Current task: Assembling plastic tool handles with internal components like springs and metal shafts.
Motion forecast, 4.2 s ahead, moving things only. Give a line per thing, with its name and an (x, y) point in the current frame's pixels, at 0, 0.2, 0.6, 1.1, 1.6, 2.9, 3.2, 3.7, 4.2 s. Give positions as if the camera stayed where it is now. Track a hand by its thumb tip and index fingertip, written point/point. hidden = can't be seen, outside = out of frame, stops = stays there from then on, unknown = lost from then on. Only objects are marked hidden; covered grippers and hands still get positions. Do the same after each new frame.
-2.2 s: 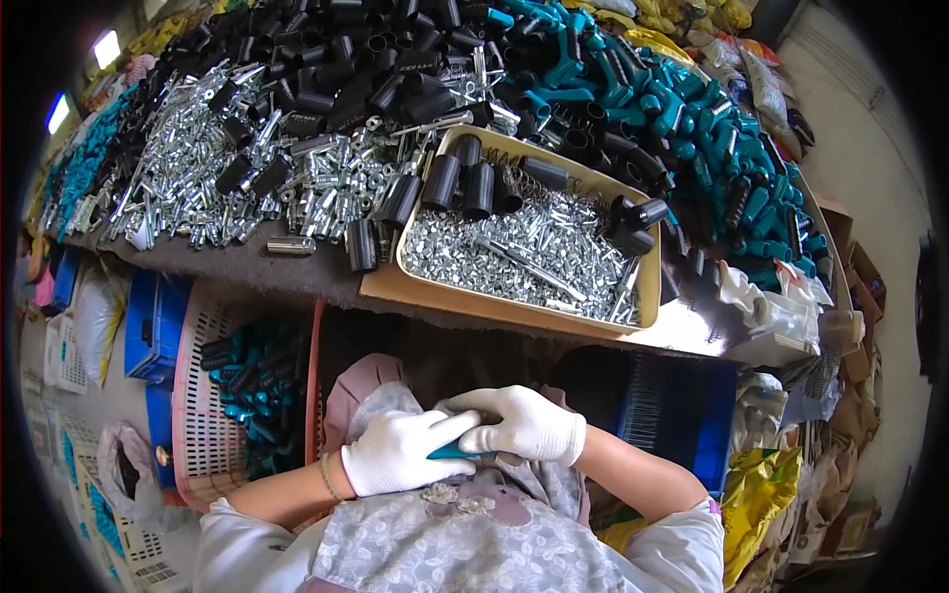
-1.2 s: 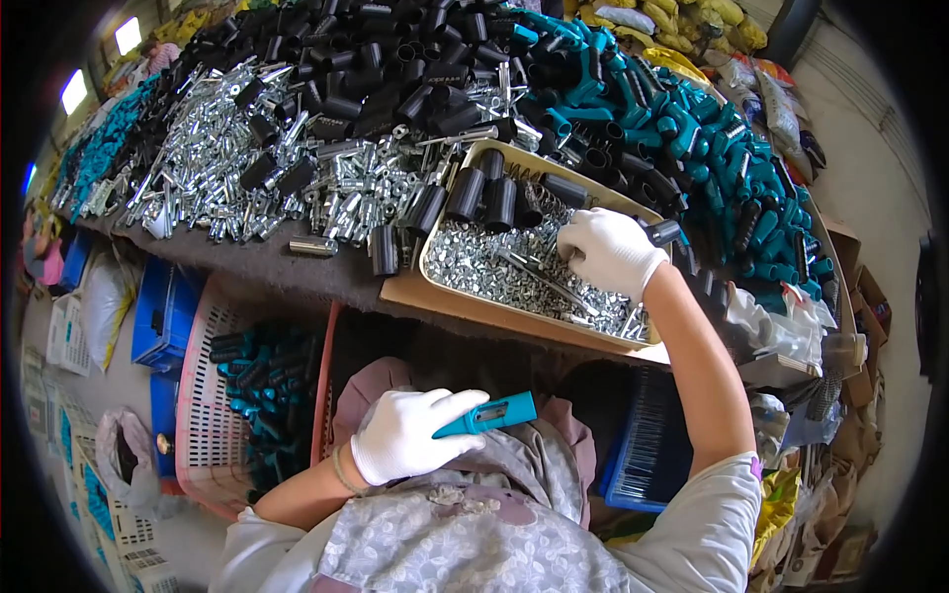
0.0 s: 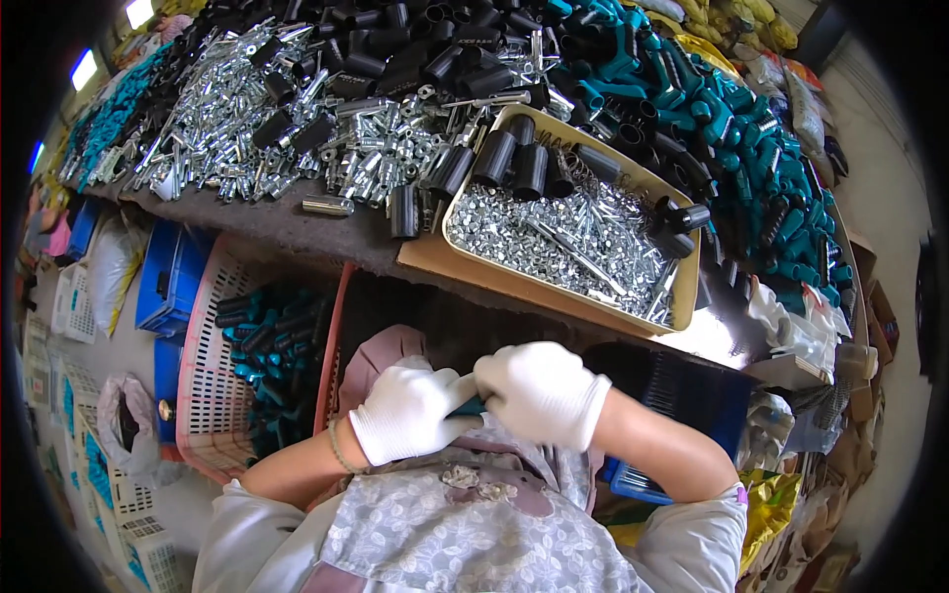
teal plastic barrel with metal shaft: (472, 405) (497, 417) (493, 421) (499, 391) (504, 397) (490, 401) (491, 404) (505, 409) (484, 412)
left hand: (469, 423)/(469, 391) (481, 433)/(483, 396) (471, 437)/(485, 392) (459, 405)/(483, 364) (488, 420)/(499, 379) (477, 415)/(512, 352) (480, 419)/(510, 362) (495, 420)/(518, 367) (498, 429)/(504, 373)
right hand: (490, 404)/(497, 391) (489, 410)/(491, 410) (482, 419)/(484, 416) (510, 358)/(513, 345) (613, 251)/(621, 244) (497, 422)/(505, 374) (505, 422)/(508, 376) (511, 424)/(519, 389) (509, 429)/(503, 395)

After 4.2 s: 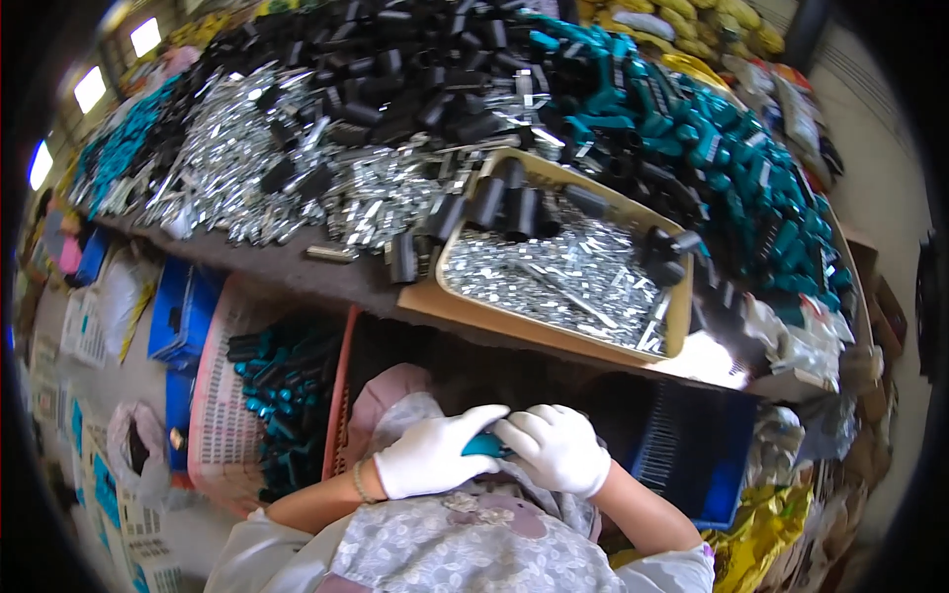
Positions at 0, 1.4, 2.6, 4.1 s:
teal plastic barrel with metal shaft: (483, 445) (507, 388) (513, 373) (524, 412)
black plastic sleeve: (694, 316) (694, 316) (694, 316) (686, 349)
left hand: (497, 460)/(502, 408) (482, 417)/(488, 386) (497, 402)/(499, 369) (509, 417)/(522, 407)
right hand: (508, 460)/(500, 428) (616, 276)/(620, 274) (523, 399)/(530, 392) (688, 359)/(698, 320)

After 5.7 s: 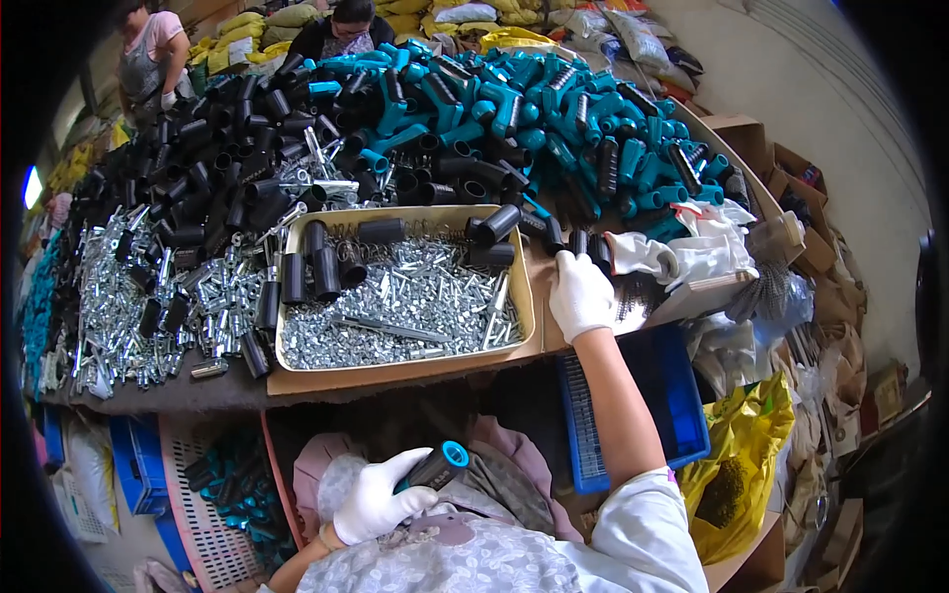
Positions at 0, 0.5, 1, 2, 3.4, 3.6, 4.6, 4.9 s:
teal plastic barrel with metal shaft: (432, 470) (404, 444) (392, 439) (378, 456) (367, 480) (338, 477) (322, 499) (316, 488)
black plastic sleeve: (434, 468) (404, 442) (394, 439) (374, 458) (370, 480) (345, 469) (332, 497) (321, 483)
dark coil spring: (537, 310) (444, 424) (428, 419) (416, 420) hidden hidden hidden hidden
teal pistol-grip handle: hidden hidden hidden (585, 206) (453, 475) (405, 427) (386, 484) (359, 454)
left hand: (437, 492)/(430, 454) (417, 475)/(402, 427) (419, 472)/(392, 419) (398, 489)/(377, 437) (364, 506)/(355, 459) (352, 502)/(341, 465) (341, 498)/(329, 481) (346, 492)/(332, 476)
right hand: (556, 273)/(560, 262) (466, 417)/(455, 408) (441, 416)/(423, 394) (608, 215)/(589, 190) (421, 451)/(403, 439) (459, 401)/(413, 364) (407, 434)/(386, 409) (404, 444)/(376, 427)

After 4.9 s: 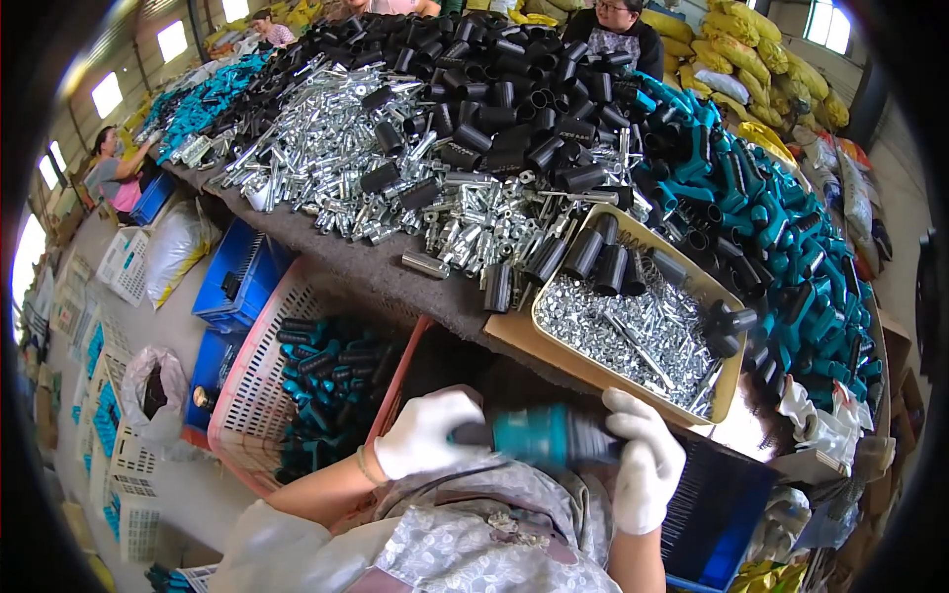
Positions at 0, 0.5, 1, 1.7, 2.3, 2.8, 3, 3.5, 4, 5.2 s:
teal plastic barrel with metal shaft: (457, 434) (492, 440) (530, 445) (528, 453) (515, 453) (532, 446) (534, 452) (555, 471) (537, 469) (566, 478)
teal pistol-grip handle: (546, 436) (579, 489) hidden hidden hidden hidden (591, 490) (615, 491) (613, 496) (622, 492)
thick silver metal tube: (426, 265) (426, 265) (429, 291) (452, 277) stops
small silver metal nozzle: hidden hidden hidden hidden (449, 223) (490, 372) (487, 377) (507, 418) hidden (512, 428)
left hand: (484, 455)/(482, 434) (497, 447)/(497, 436) (430, 302)/(427, 282) (446, 257)/(436, 250) (456, 232)/(440, 221) (503, 394)/(507, 364) (505, 404)/(504, 371) (515, 457)/(534, 414) (492, 455)/(522, 434) (514, 443)/(522, 422)
right hand: (618, 453)/(604, 427) (497, 466)/(510, 419) (514, 460)/(521, 419) (510, 462)/(522, 420) (499, 466)/(511, 421) (511, 449)/(526, 412) (511, 451)/(526, 418) (528, 477)/(528, 445) (516, 472)/(524, 437) (539, 480)/(546, 452)

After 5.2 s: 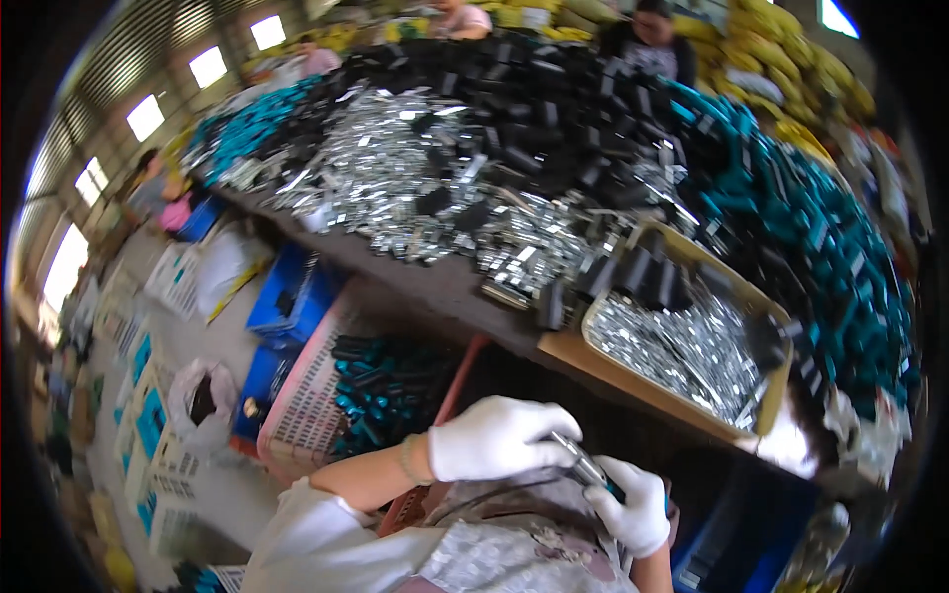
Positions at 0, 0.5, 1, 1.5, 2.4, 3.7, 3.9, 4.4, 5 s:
teal plastic barrel with metal shaft: (612, 491) (622, 489) (641, 482) hidden hidden hidden hidden (425, 398) hidden
black plastic sleeve: hidden hidden (613, 484) hidden hidden hidden hidden (411, 393) hidden
teal pistol-grip handle: (666, 504) (624, 490) (574, 470) (554, 475) (573, 462) (589, 452) (591, 450) (355, 380) (379, 445)
small silver metal nozzle: (562, 440) (661, 445) (757, 439) hidden hidden hidden hidden (462, 409) hidden
left hand: (563, 455)/(571, 435) (563, 472)/(572, 460) (554, 491)/(598, 434) (548, 482)/(574, 445) (580, 468)/(576, 444) (571, 467)/(563, 469) (574, 463)/(582, 439) (348, 416)/(348, 376) (389, 453)/(370, 440)
right hand: (586, 492)/(594, 465) (593, 492)/(603, 463) (691, 478)/(663, 455) (598, 421)/(585, 419) (577, 419)/(586, 403) (560, 440)/(569, 429) (607, 427)/(607, 418) (585, 406)/(570, 407) (588, 457)/(577, 455)

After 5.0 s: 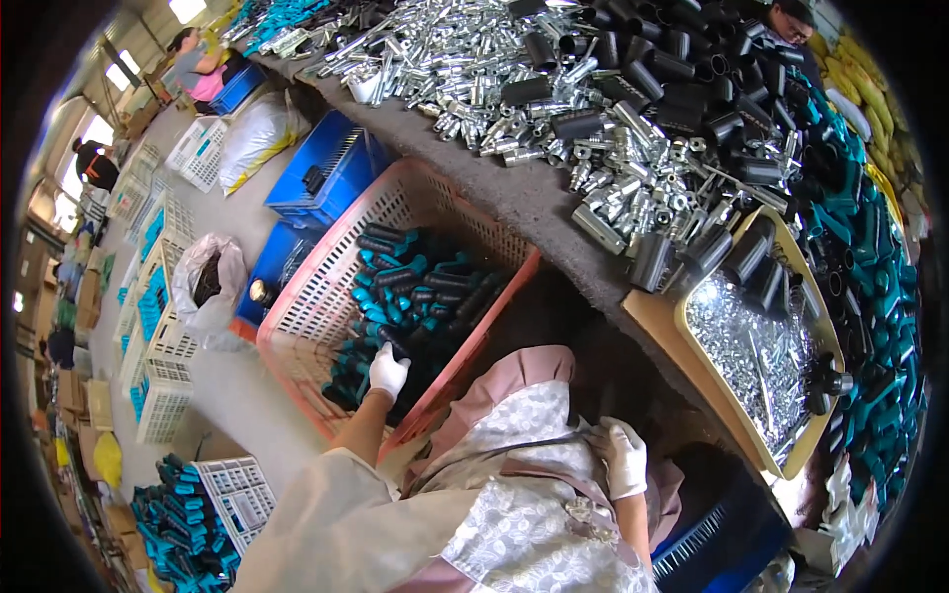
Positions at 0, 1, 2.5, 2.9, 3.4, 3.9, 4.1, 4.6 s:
silver metal tube: hidden hidden hidden hidden (658, 146) (634, 307) (618, 271) (630, 406)
stepped metal shaft: hidden hidden (778, 199) (778, 199) (788, 296) (778, 402) (709, 440) (693, 450)
left hand: (403, 358)/(386, 339) (405, 336)/(401, 324) (620, 100)/(622, 90) (631, 131)/(640, 129) (653, 136)/(658, 111) (616, 277)/(623, 279) (605, 246)/(611, 266) (614, 414)/(629, 394)
right hand: (615, 427)/(603, 420) (598, 420)/(586, 408) (862, 449)/(854, 453) (784, 232)/(783, 233) (775, 218)/(773, 219) (746, 409)/(746, 395) (685, 435)/(686, 422) (681, 440)/(669, 414)

